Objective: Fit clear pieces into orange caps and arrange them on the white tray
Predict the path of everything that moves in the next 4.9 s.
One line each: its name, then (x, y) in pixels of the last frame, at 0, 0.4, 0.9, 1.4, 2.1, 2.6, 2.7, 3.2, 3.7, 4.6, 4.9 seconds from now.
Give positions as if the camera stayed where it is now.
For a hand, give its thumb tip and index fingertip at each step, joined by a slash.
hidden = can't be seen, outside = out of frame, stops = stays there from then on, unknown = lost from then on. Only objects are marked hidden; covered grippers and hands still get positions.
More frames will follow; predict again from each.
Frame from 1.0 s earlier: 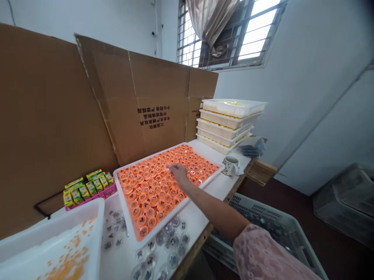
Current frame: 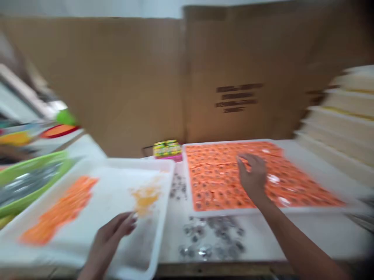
orange cap: hidden hidden (68, 218) (100, 212) (111, 226) (111, 226) (112, 228) (119, 226) (120, 225) (120, 226) (121, 227)
clear plastic disc: hidden hidden hidden hidden hidden hidden hidden hidden hidden (147, 230) (138, 223)
left hand: (134, 221)/(135, 221) (80, 209)/(82, 209) (71, 218)/(66, 216) (102, 212)/(99, 210) (114, 228)/(113, 218) (115, 230)/(116, 220) (116, 230)/(117, 219) (123, 234)/(123, 220) (124, 230)/(124, 218) (124, 232)/(126, 220) (124, 234)/(126, 222)
right hand: (236, 163)/(235, 159) (178, 242)/(172, 236) (180, 243)/(173, 236) (175, 237)/(168, 233) (121, 231)/(110, 222) (147, 233)/(138, 225) (169, 233)/(164, 224) (185, 233)/(186, 236) (166, 244)/(164, 244) (145, 234)/(149, 224) (136, 230)/(140, 217)

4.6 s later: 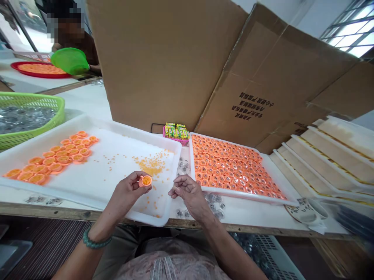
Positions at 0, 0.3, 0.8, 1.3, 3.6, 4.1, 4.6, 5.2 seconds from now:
orange cap: (146, 180) (147, 181) (148, 182) (145, 182) (264, 160) hidden hidden hidden
clear plastic disc: (174, 187) (167, 180) (155, 178) (147, 181) hidden hidden hidden hidden
right hand: (175, 188)/(175, 183) (167, 185)/(168, 176) (155, 179)/(154, 174) (150, 178)/(147, 177) (266, 156)/(267, 159) unknown

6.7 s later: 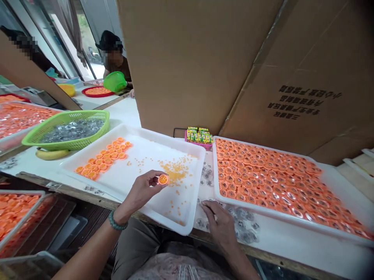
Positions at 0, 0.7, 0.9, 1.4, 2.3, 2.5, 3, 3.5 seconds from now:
orange cap: (164, 179) (169, 186) (168, 186) (169, 188) (169, 188) (169, 189) (169, 190) (173, 189)
clear plastic disc: (200, 203) (178, 185) (177, 184) (178, 187) (171, 187) (171, 188) hidden hidden
left hand: (166, 183)/(166, 177) (173, 191)/(172, 184) (172, 192)/(172, 184) (171, 195)/(175, 187) (173, 192)/(180, 185) (171, 193)/(179, 183) (174, 196)/(173, 174) (177, 196)/(174, 178)
right hand: (205, 206)/(201, 203) (181, 186)/(180, 179) (180, 186)/(181, 181) (181, 187)/(180, 179) (170, 184)/(173, 184) (170, 185)/(172, 185) (170, 192)/(170, 185) (173, 192)/(174, 188)

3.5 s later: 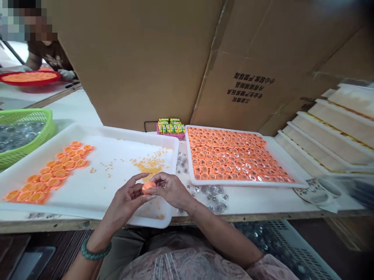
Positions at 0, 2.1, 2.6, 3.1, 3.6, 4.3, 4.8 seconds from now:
orange cap: hidden hidden hidden hidden hidden (69, 179) (77, 179)

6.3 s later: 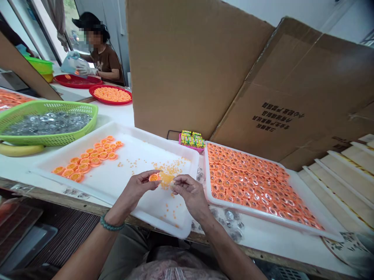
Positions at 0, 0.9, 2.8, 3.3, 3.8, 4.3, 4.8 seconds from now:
orange cap: (155, 178) (160, 172) (290, 179) hidden hidden hidden hidden
clear plastic disc: (171, 183) (161, 171) hidden hidden hidden hidden hidden
left hand: (161, 181)/(161, 172) (157, 173)/(162, 168) unknown
right hand: (174, 186)/(174, 181) (159, 171)/(159, 167) (295, 177)/(296, 180) (312, 178)/(306, 181) (243, 202)/(237, 196) (207, 219)/(201, 212) (207, 218)/(200, 211)

